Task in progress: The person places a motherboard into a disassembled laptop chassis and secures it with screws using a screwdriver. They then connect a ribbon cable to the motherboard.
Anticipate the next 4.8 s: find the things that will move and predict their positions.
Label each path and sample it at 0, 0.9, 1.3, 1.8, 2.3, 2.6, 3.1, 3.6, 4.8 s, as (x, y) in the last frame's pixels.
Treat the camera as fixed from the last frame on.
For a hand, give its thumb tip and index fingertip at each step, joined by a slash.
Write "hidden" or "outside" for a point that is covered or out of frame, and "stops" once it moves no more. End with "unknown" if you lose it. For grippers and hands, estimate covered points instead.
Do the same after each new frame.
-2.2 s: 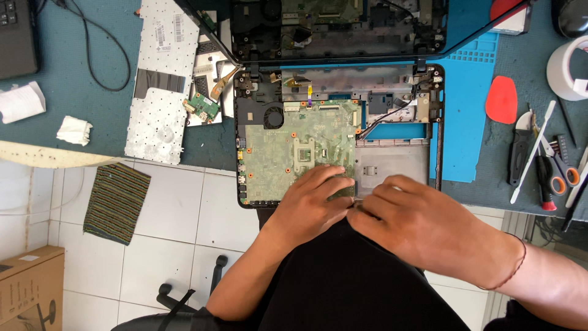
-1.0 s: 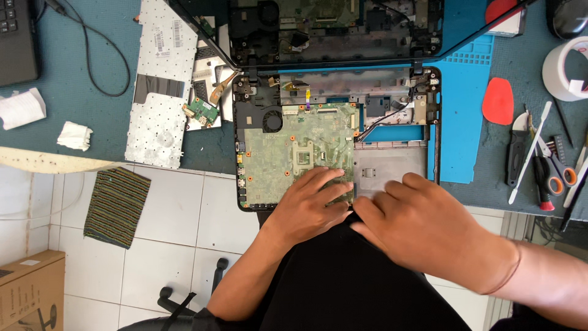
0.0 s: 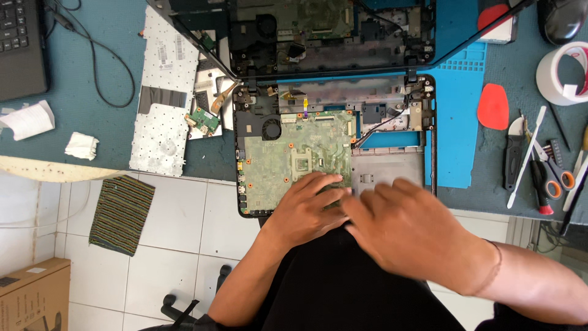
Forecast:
right hand: (347, 226)/(350, 196) (343, 231)/(365, 221) (364, 226)/(358, 225) (367, 217)/(372, 226) (374, 220)/(375, 226) (380, 220)/(376, 222) (355, 233)/(380, 224) (381, 221)/(376, 222) (394, 186)/(392, 175)

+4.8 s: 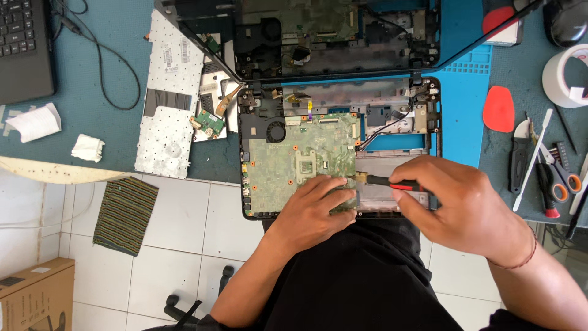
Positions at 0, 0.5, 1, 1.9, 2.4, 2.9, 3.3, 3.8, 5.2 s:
black and red screwdriver: (386, 182) (374, 188) (371, 196) (399, 193) (391, 199) (371, 196) (348, 208) hidden hidden
left hand: (357, 213)/(349, 214) (343, 202)/(331, 196) (339, 191)/(338, 189) (316, 192)/(316, 189) (322, 210)/(311, 205) (312, 204)/(301, 206) (318, 225)/(313, 183) (313, 224)/(315, 205) (317, 222)/(320, 214)
right hand: (398, 190)/(396, 180) (389, 198)/(392, 185) (377, 204)/(381, 206) (408, 200)/(422, 192) (403, 205)/(417, 194) (382, 196)/(389, 189) (349, 211)/(356, 206) (331, 220)/(343, 221) (310, 243)/(332, 227)

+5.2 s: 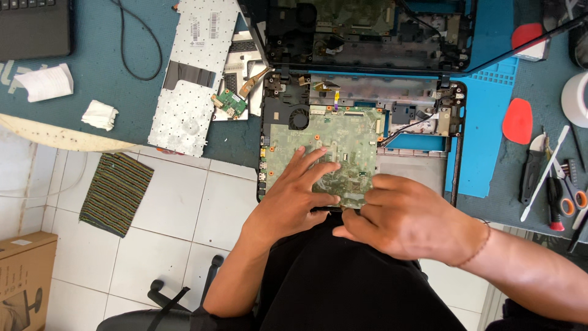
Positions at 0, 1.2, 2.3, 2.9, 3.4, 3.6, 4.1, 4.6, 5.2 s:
left hand: (333, 214)/(337, 205) (329, 206)/(332, 205) (332, 203)/(332, 200) (332, 204)/(332, 201) (330, 201)/(330, 202) (333, 202)/(333, 201) (331, 206)/(333, 201) (329, 204)/(334, 199) (333, 206)/(335, 200)
right hand: (334, 231)/(358, 217) (327, 219)/(365, 208) (351, 208)/(352, 211) (333, 212)/(360, 201) (350, 210)/(342, 200) (332, 210)/(362, 204) (331, 216)/(365, 205) (348, 220)/(338, 195) (354, 209)/(362, 216)

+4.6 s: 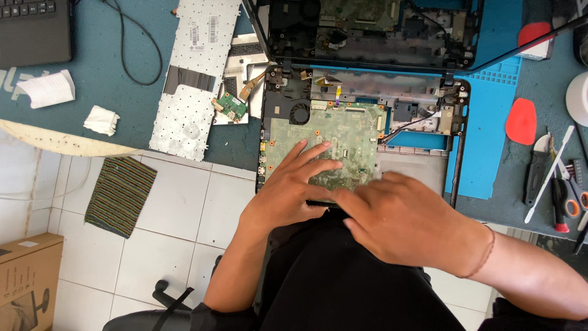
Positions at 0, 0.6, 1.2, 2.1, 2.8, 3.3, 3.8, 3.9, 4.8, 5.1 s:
black and red screwdriver: hidden hidden (424, 181) (482, 164) (476, 166) (474, 156) (477, 156) (477, 157) (513, 144) (535, 104)
left hand: (329, 206)/(335, 202) (334, 209)/(336, 203) (334, 208)/(340, 208) (374, 201)/(345, 204) (385, 166)/(382, 144) (379, 168)/(384, 133) (376, 169)/(384, 135) (375, 170)/(383, 135) (445, 172)/(452, 138) (476, 168)/(479, 133)
right hand: (348, 224)/(338, 199) (354, 212)/(363, 220) (429, 179)/(437, 175) (494, 172)/(499, 169) (463, 160)/(478, 158) (451, 155)/(474, 146) (456, 157)/(476, 145) (455, 158)/(477, 145) (518, 144)/(510, 137) (537, 103)/(536, 99)

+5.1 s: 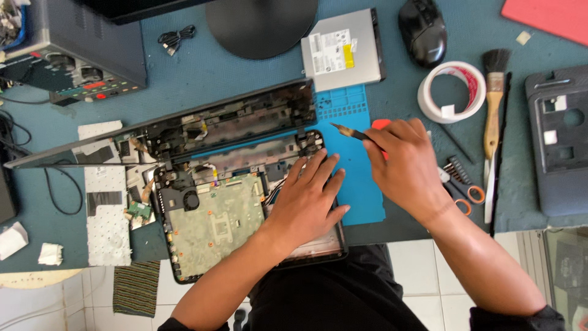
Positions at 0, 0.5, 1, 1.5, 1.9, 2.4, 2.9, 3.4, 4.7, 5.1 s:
black and red screwdriver: (365, 138) (339, 106) (347, 112) (357, 205) (341, 227) (335, 238) (366, 191) (359, 189) (365, 185) (365, 185)
left hand: (347, 205)/(340, 172) (352, 199)/(340, 173) (350, 209)/(344, 177) (325, 205)/(324, 182) (306, 232)/(303, 225) (296, 244)/(301, 240) (252, 233)/(248, 219) (213, 237)/(206, 229) (131, 236)/(106, 213) (158, 217)/(122, 200)
right hand: (365, 137)/(365, 133) (348, 114)/(350, 112) (355, 118)/(359, 118) (366, 199)/(361, 220) (336, 221)/(323, 225) (323, 239)/(320, 230) (361, 186)/(364, 183) (357, 185)/(362, 184) (155, 316)/(166, 303) (156, 305)/(162, 293)

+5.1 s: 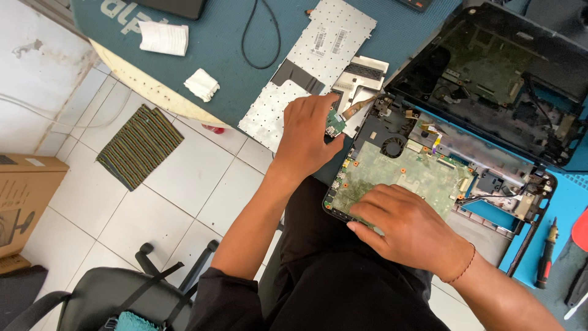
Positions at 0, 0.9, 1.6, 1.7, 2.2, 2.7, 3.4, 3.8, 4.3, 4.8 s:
small green circuit board with ribbon cable: (334, 124) (333, 125) (392, 211) (414, 217) (481, 270) (504, 267) (519, 268) (547, 256) (554, 250) (583, 268)
left hand: (342, 135)/(337, 96) (344, 135)/(332, 105) (406, 223)/(383, 198) (429, 233)/(406, 207) (488, 267)/(469, 270) (498, 262)/(487, 247) (496, 256)/(487, 248) (487, 251)/(484, 254) (467, 224)/(466, 218) (473, 205)/(474, 200)
right hand: (349, 223)/(354, 215) (375, 213)/(376, 205) (407, 227)/(405, 214) (427, 228)/(424, 221) (482, 261)/(471, 256) (496, 273)/(521, 250) (510, 272)/(535, 253) (533, 258)/(557, 235) (549, 251)/(564, 229) (574, 267)/(583, 246)

